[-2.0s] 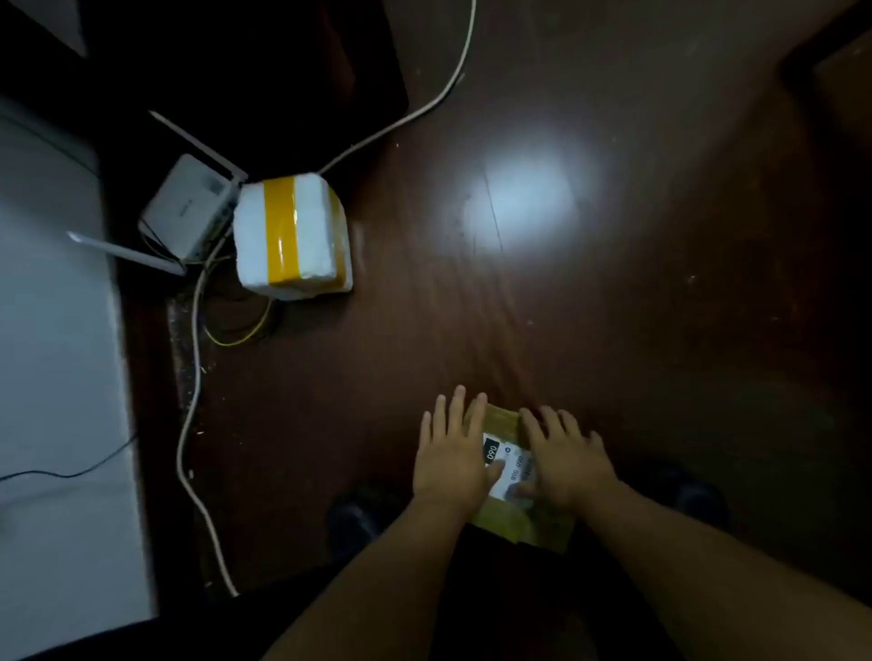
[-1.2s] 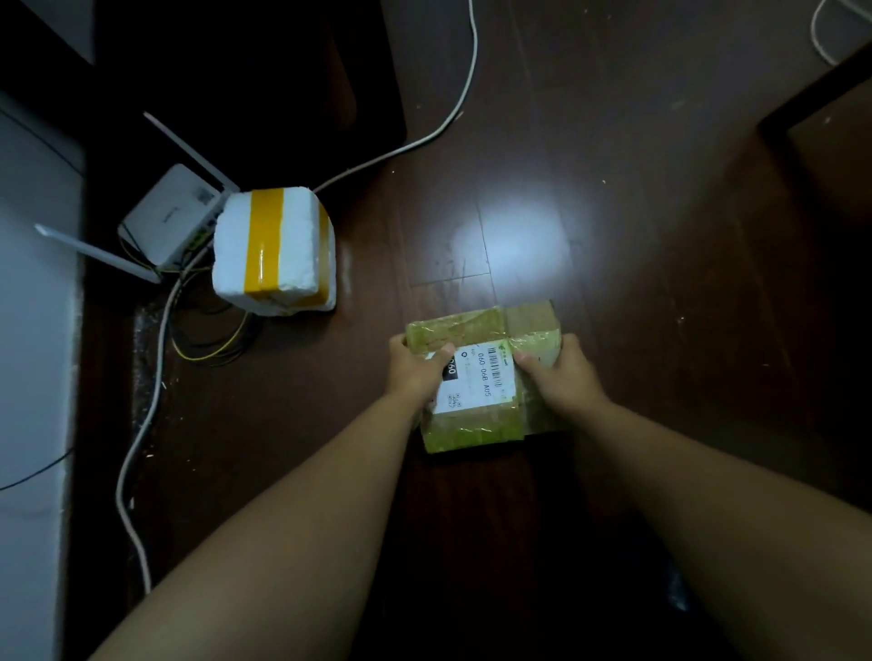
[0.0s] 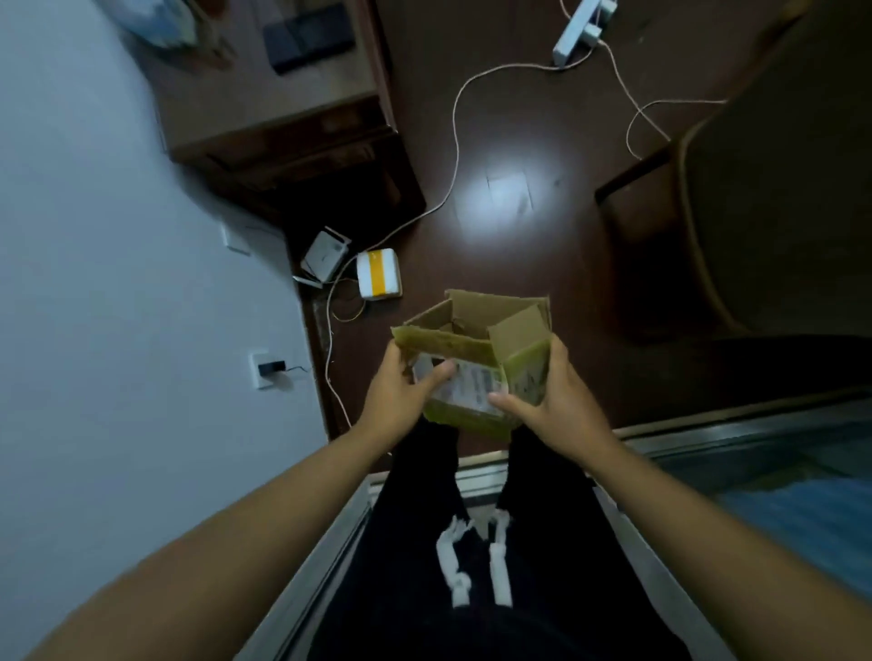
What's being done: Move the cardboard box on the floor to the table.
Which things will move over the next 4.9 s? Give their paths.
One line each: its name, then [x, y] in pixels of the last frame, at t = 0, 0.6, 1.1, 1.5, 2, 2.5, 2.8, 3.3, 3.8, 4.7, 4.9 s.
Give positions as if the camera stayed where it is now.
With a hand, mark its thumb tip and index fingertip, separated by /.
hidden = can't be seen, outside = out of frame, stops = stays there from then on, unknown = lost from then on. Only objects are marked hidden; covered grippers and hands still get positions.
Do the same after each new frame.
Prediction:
small cardboard box with white label: [473, 363] [549, 275] [615, 145] outside outside outside outside outside outside outside outside
left hand: [453, 366]/[427, 337] [507, 275]/[472, 240] [573, 182]/[549, 131] [548, 50]/outside outside outside outside outside outside outside outside
right hand: [488, 395]/[534, 333] [611, 276]/[647, 239] [646, 189]/[690, 105] [617, 40]/outside outside outside outside outside outside outside outside

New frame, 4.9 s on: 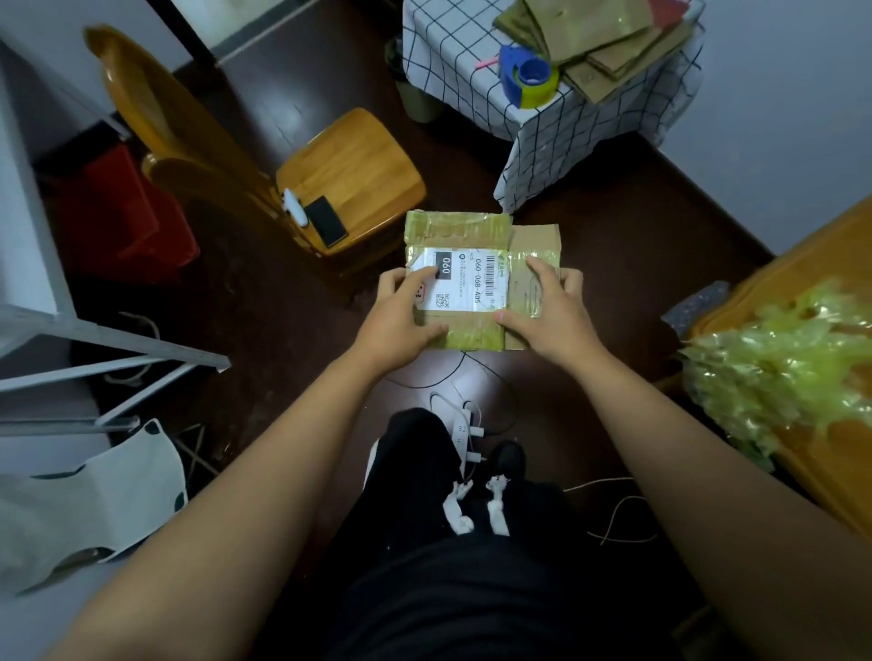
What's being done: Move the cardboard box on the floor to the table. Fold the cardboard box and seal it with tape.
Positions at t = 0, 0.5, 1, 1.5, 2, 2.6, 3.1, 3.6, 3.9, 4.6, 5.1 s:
small cardboard box with white label: [481, 281] [482, 214] [423, 93] [433, 22] outside outside outside outside outside outside [461, 13]
left hand: [444, 323]/[435, 267] [446, 251]/[438, 198] [392, 122]/[389, 81] [401, 52]/[402, 9] outside outside outside outside outside outside [455, 14]/outside
right hand: [496, 312]/[530, 256] [495, 243]/[530, 193] [433, 118]/[467, 80] [442, 45]/[479, 6] outside outside outside outside outside outside [450, 22]/[480, 16]

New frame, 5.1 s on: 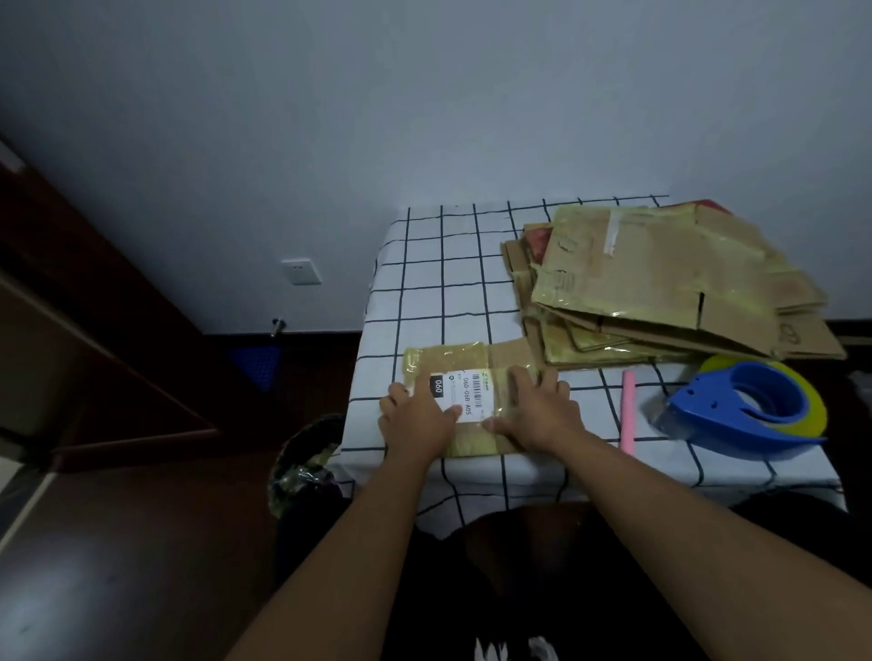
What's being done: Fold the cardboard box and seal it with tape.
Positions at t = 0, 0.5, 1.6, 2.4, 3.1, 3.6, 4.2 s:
small cardboard box with white label: [470, 395] [461, 342] [491, 369] [498, 369] [493, 380] [492, 382] [456, 357]
left hand: [459, 404]/[423, 369] [444, 366]/[398, 326] [462, 386]/[449, 361] [473, 370]/[444, 289] [481, 397]/[463, 358] [477, 392]/[460, 357] [440, 378]/[424, 345]
right hand: [479, 425]/[510, 376] [475, 372]/[543, 292] [524, 380]/[514, 348] [518, 366]/[545, 303] [512, 385]/[515, 340] [515, 387]/[514, 341] [513, 340]/[519, 340]

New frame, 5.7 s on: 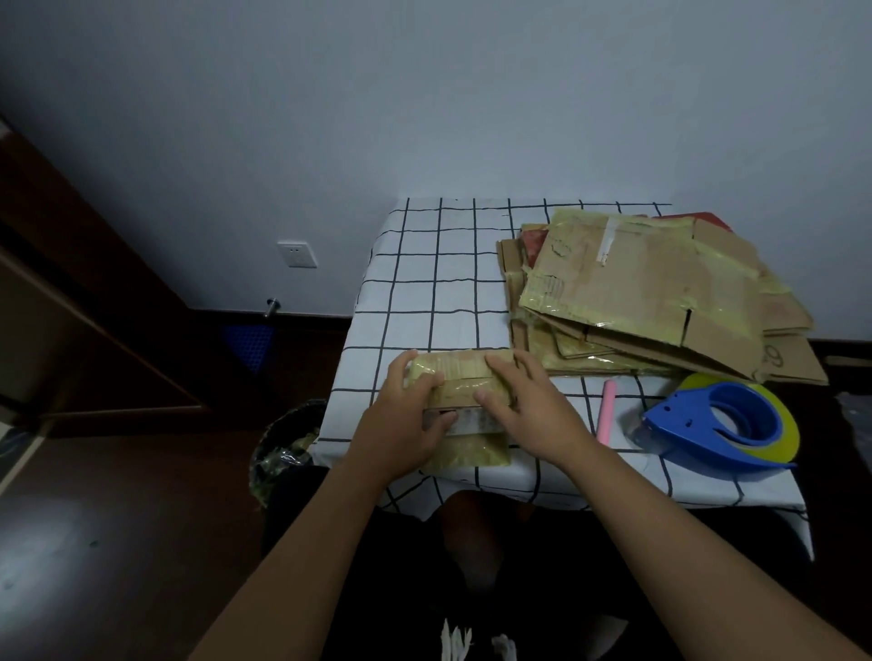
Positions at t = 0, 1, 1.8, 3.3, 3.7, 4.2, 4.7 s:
blue tape dispenser with yellow tape roll: [717, 427] [718, 430] [597, 387] [498, 355] [496, 348] [509, 357] [509, 361]
left hand: [454, 411]/[439, 379] [455, 390]/[456, 364] [458, 391]/[454, 385] [416, 368]/[424, 365] [410, 354]/[416, 374] [404, 355]/[414, 373] [411, 361]/[413, 366]
right hand: [479, 390]/[487, 354] [691, 460]/[714, 425] [586, 421]/[618, 393] [488, 380]/[510, 345] [490, 360]/[483, 312] [467, 340]/[469, 320] [477, 393]/[455, 326]

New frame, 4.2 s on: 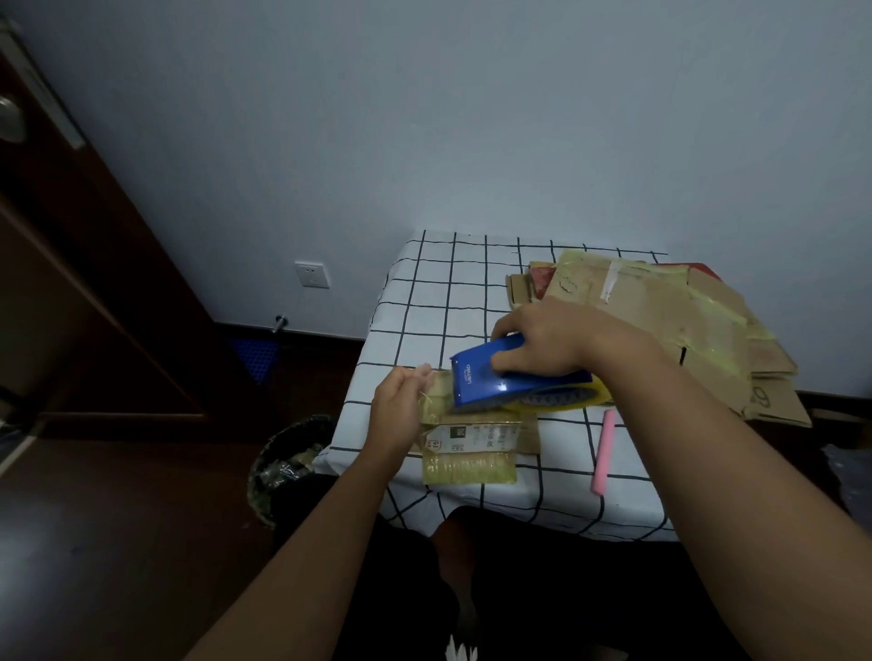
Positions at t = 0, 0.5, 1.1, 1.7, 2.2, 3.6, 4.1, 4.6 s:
small cardboard box with white label: [470, 427] [469, 428] [468, 430] [467, 431] [468, 430] [468, 424] [466, 421] [451, 416]
blue tape dispenser with yellow tape roll: [525, 375] [525, 379] [513, 377] [504, 377] [503, 377] [545, 381] [545, 383] [522, 387]
left hand: [424, 369]/[431, 387] [429, 376]/[430, 381] [418, 385]/[422, 405] [412, 392]/[417, 406] [410, 406]/[409, 391] [451, 421]/[442, 368] [463, 432]/[462, 376] [452, 418]/[456, 367]
right hand: [487, 357]/[487, 341] [494, 406]/[475, 345] [477, 387]/[452, 353] [469, 389]/[439, 353] [464, 388]/[437, 352] [514, 384]/[479, 348] [517, 389]/[484, 350] [493, 386]/[468, 342]

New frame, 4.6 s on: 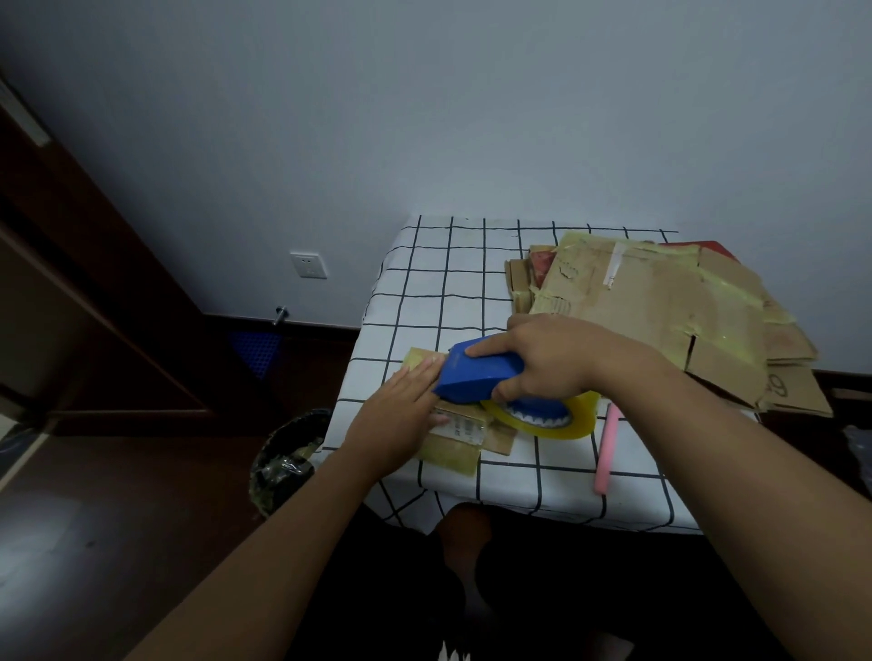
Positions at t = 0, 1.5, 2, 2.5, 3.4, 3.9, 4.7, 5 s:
small cardboard box with white label: [444, 414] [446, 401] [446, 402] [446, 398] [435, 384] [448, 387] stops
blue tape dispenser with yellow tape roll: [515, 386] [587, 427] [570, 423] [581, 425] [556, 405] [557, 405] [560, 398] [531, 370]
left hand: [445, 417]/[449, 363] [480, 424]/[478, 371] [468, 429]/[493, 384] [498, 409]/[482, 380] [451, 407]/[455, 364] [466, 410]/[456, 372] [449, 419]/[455, 377] [438, 331]/[470, 368]
right hand: [483, 386]/[458, 338] [568, 437]/[546, 377] [538, 423]/[512, 377] [542, 406]/[551, 359] [536, 400]/[557, 351] [537, 392]/[575, 346] [547, 399]/[574, 339] [530, 389]/[530, 319]

